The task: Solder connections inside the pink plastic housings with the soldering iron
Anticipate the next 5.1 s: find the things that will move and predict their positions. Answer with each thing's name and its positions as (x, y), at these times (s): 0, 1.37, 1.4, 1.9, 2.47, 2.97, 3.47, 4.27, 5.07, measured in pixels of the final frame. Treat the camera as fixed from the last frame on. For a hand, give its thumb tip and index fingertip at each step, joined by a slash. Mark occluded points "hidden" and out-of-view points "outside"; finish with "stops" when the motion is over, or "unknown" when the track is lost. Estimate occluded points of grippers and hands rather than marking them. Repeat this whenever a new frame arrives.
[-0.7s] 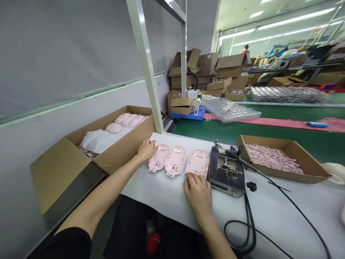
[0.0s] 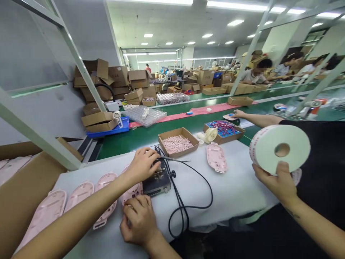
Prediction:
pink plastic housing: (46, 214) (46, 214) (46, 214) (46, 214) (46, 214) (46, 214) (33, 221) (54, 227) (34, 242)
pink plastic housing: (79, 199) (79, 199) (79, 199) (79, 199) (79, 199) (79, 199) (75, 214) (76, 203) (76, 204)
pink plastic housing: (105, 196) (105, 196) (105, 196) (105, 196) (105, 196) (105, 196) (105, 196) (114, 186) (115, 185)
pink plastic housing: (131, 189) (131, 189) (131, 189) (131, 189) (131, 189) (131, 189) (131, 189) (123, 206) (116, 205)
black corded soldering iron: (160, 154) (141, 241) (147, 237) (157, 218) (163, 172) (170, 171) (159, 160) stops
right hand: (125, 218)/(125, 212) (127, 225)/(126, 213) (132, 222)/(130, 208) (148, 207)/(149, 199) (164, 174)/(164, 165) (170, 171)/(175, 166) unknown

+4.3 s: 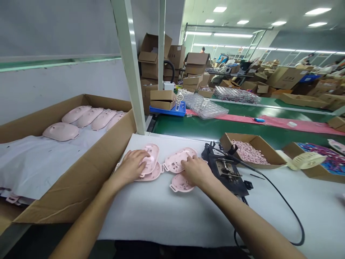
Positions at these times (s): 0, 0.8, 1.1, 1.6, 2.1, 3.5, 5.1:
pink plastic housing: (141, 170) (132, 175) (128, 173) (121, 171) (299, 158) stops
pink plastic housing: (148, 158) (148, 159) (151, 149) (150, 151) (150, 151) (143, 164) (175, 154)
pink plastic housing: (180, 160) (181, 160) (179, 152) (183, 152) (183, 152) (186, 160) (196, 164)
pink plastic housing: (184, 181) (177, 177) (175, 171) (173, 181) (165, 185) (166, 175) hidden
left hand: (141, 163)/(147, 158) (139, 168)/(143, 156) (156, 154)/(147, 149) (130, 188)/(127, 193) (164, 198)/(164, 178) (161, 183)/(161, 170) unknown
right hand: (186, 170)/(185, 168) (171, 163)/(182, 162) (169, 157)/(177, 152) (175, 198)/(169, 190) (161, 159)/(157, 156) (181, 169)/(182, 166) (259, 149)/(254, 142)

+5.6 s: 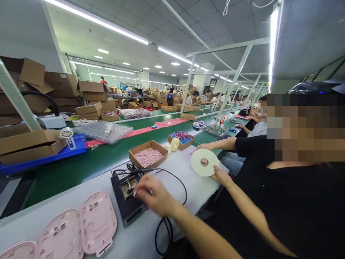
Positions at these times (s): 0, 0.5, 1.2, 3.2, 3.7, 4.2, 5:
pink plastic housing: (98, 222) (98, 222) outside (97, 230) (100, 253) outside outside
small pink plastic button: (135, 194) outside (101, 250) hidden hidden hidden (104, 247)
right hand: (138, 189)/(135, 189) outside/(120, 256) (105, 251)/(99, 252) (91, 247)/(98, 242) unknown

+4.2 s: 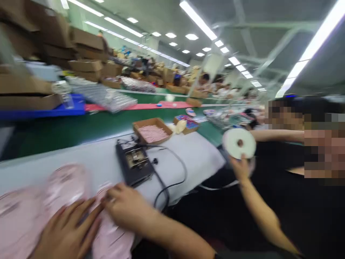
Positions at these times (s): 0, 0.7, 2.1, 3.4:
pink plastic housing: (112, 230) (113, 237) (104, 224) (104, 224)
small pink plastic button: hidden hidden (137, 140) (87, 225)
right hand: (110, 210)/(110, 206) (118, 209)/(106, 207) (139, 139)/(137, 140) (93, 226)/(86, 232)

